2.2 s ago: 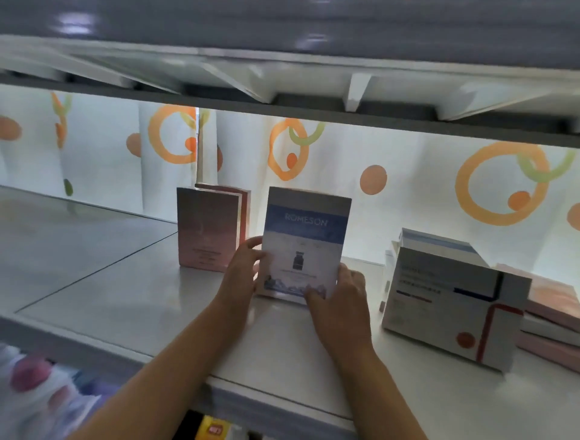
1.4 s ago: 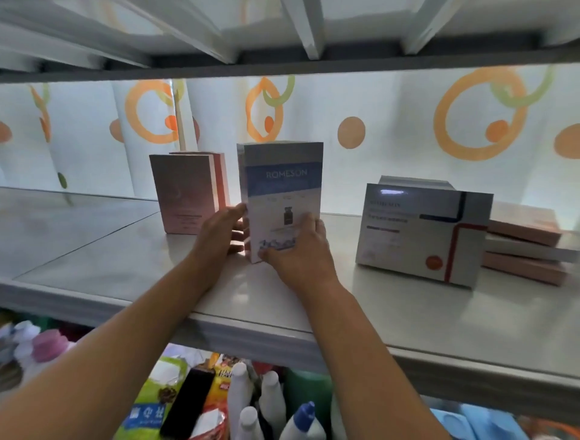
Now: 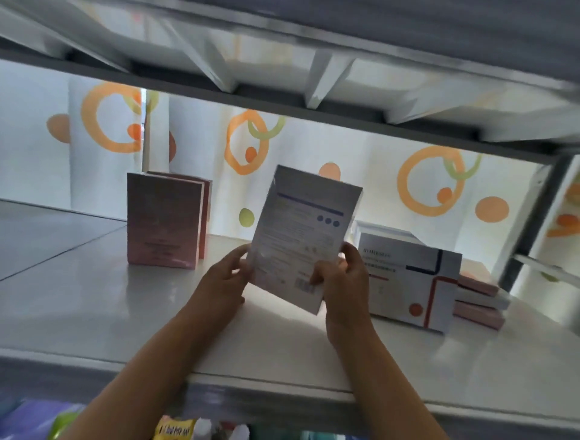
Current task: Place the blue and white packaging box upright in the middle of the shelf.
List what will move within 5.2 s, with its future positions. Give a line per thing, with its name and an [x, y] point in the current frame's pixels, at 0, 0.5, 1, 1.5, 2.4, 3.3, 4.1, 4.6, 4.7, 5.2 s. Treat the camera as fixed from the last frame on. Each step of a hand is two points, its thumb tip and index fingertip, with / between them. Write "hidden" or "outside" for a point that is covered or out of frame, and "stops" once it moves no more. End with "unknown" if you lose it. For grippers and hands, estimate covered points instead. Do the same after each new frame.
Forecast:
blue and white ROMESON box: [304, 239] [312, 238] [306, 240] [290, 235] [282, 235] [280, 229] [269, 223] stops
blue and white ROMESON box with loose top flap: [388, 232] [388, 232] [388, 232] [388, 232] [388, 232] [388, 232] [388, 232] [390, 234] [394, 230] [418, 182]
left hand: [252, 259]/[256, 241] [260, 260]/[269, 239] [255, 254]/[257, 234] [308, 296]/[280, 238] [266, 267]/[246, 252] [255, 257]/[252, 249] [374, 197]/[377, 195] [368, 227]/[365, 234] [373, 222]/[373, 227] [403, 180]/[408, 172]
right hand: [315, 276]/[315, 255] [326, 278]/[322, 246] [330, 254]/[319, 247] [317, 239]/[296, 241] [296, 269]/[306, 248] [301, 260]/[312, 239] [438, 226]/[446, 237] [415, 240]/[432, 248] [418, 239]/[435, 247] [453, 175]/[447, 184]

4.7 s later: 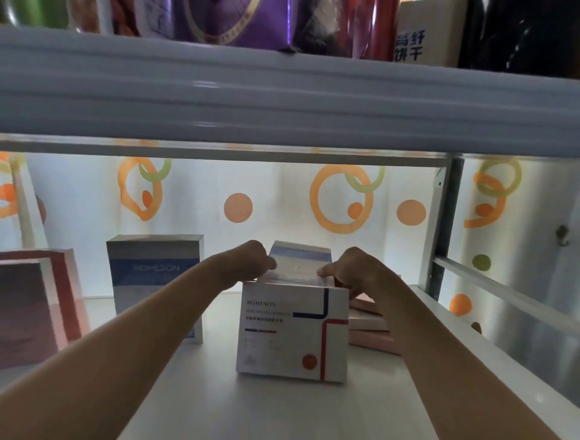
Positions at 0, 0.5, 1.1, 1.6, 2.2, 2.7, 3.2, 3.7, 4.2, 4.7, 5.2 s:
blue and white ROMESON box with loose top flap: [298, 263] [307, 212] [280, 268] [219, 311] [151, 354] [156, 358] [86, 350] [113, 332] [134, 322] [137, 319] [118, 328]
left hand: [268, 263]/[268, 269] [275, 221]/[284, 209] [242, 299]/[239, 260] [155, 424]/[149, 334] outside/[111, 401] outside/[68, 386] outside/[42, 397] [29, 422]/[26, 359] [71, 375]/[90, 328] [71, 367]/[91, 332] [36, 399]/[74, 351]
right hand: [317, 273]/[334, 279] [334, 203]/[335, 210] [313, 285]/[305, 280] [177, 374]/[243, 312] [201, 370]/[126, 365] [216, 371]/[115, 367] [39, 407]/[126, 333] [126, 357]/[160, 322] [147, 348]/[178, 324] [152, 349]/[182, 325] [166, 344]/[201, 324]

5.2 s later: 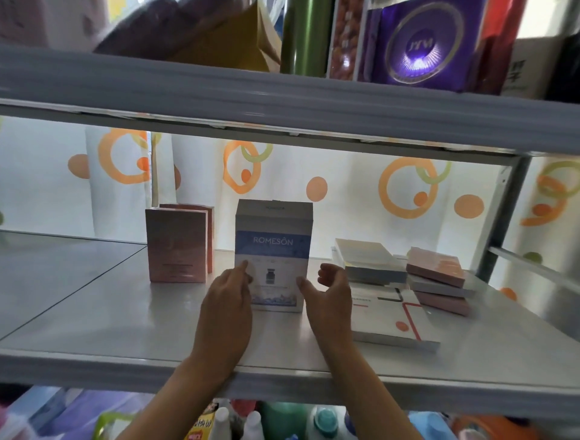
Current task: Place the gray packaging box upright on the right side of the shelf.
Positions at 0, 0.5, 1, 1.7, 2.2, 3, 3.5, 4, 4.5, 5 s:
gray and gold box: [369, 260] [369, 260] [369, 260] [390, 254] [462, 244] [532, 304] [519, 280] [538, 296] [535, 288] [534, 287]
left hand: [254, 283]/[252, 267] [362, 280]/[365, 259] [363, 276]/[357, 261] [386, 258]/[378, 246] [448, 282]/[459, 273] [493, 294]/[490, 292] [514, 300]/[487, 285] [521, 315]/[539, 295] [529, 307]/[501, 283] [502, 301]/[496, 283]
right hand: [298, 274]/[319, 265] [400, 269]/[410, 264] [409, 281]/[417, 282] [421, 251]/[426, 255] [537, 247]/[546, 233] [543, 223]/[546, 216] [548, 265]/[535, 256] outside/[521, 287] outside/[547, 275] outside

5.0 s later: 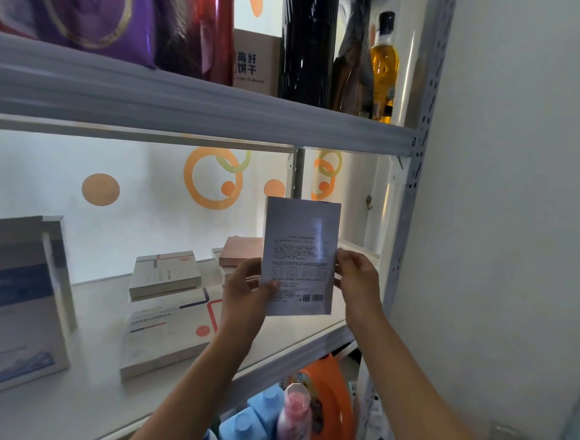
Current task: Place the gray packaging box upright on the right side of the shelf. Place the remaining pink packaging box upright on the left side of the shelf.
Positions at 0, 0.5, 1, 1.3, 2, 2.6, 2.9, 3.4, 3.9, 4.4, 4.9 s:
gray and gold box: [300, 257] [294, 266] [315, 262] [318, 257] [327, 250] stops
pink box: [242, 250] [242, 250] [242, 250] [242, 250] [242, 250] [242, 250] [242, 250] [246, 250] [251, 254] [238, 253] [225, 250]
left hand: [278, 277]/[271, 262] [304, 300]/[315, 297] [294, 288]/[280, 266] [301, 287]/[299, 277] [313, 281]/[311, 271] [303, 287]/[295, 255] [269, 273]/[272, 239] [239, 274]/[239, 247] [230, 266]/[240, 257] [204, 215]/[212, 208] [182, 212]/[194, 223]
right hand: [339, 248]/[329, 253] [308, 263]/[320, 250] [340, 265]/[341, 253] [338, 263]/[343, 253] [338, 282]/[346, 263] [345, 280]/[347, 265] [314, 276]/[313, 257] [272, 284]/[268, 275] [273, 285]/[269, 281] [245, 282]/[275, 253] [206, 305]/[250, 250]

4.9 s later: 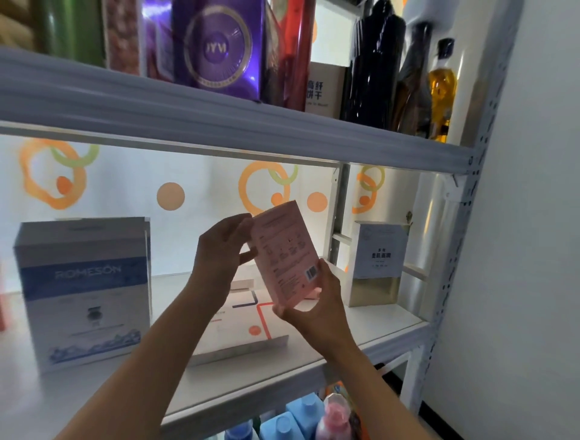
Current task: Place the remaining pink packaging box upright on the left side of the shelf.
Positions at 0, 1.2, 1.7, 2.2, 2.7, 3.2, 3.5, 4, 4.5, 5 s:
pink box: [285, 255] [288, 266] [260, 276] [8, 311] outside outside outside outside outside outside
left hand: [256, 219]/[263, 229] [266, 249]/[265, 239] [229, 260]/[241, 240] outside outside outside outside outside outside outside
right hand: [269, 304]/[307, 257] [314, 277]/[313, 260] [287, 295]/[283, 273] [55, 333]/[39, 310] outside outside outside outside outside outside

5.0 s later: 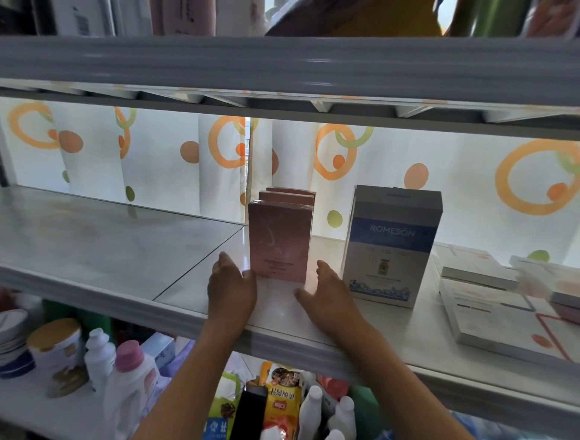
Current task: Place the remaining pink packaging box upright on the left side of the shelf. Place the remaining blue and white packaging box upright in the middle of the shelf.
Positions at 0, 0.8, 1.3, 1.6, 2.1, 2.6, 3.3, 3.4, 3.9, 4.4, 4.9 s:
white box with red and blue lines: [553, 279] [553, 279] [553, 279] [544, 282] [570, 276] [560, 244] [559, 259] [558, 258] [542, 259] [505, 300] [487, 315]
left hand: [249, 270]/[229, 258] [513, 308]/[527, 290] [577, 292]/[570, 286] [576, 290]/[553, 290] outside/[570, 283] [570, 274]/[553, 262] [578, 219]/[555, 209] outside/[554, 206] [566, 214]/[554, 207] [507, 284]/[491, 285] [477, 304]/[463, 308]
right hand: [297, 284]/[307, 260] [559, 325]/[547, 310] outside outside outside outside outside outside outside outside outside/[570, 336]

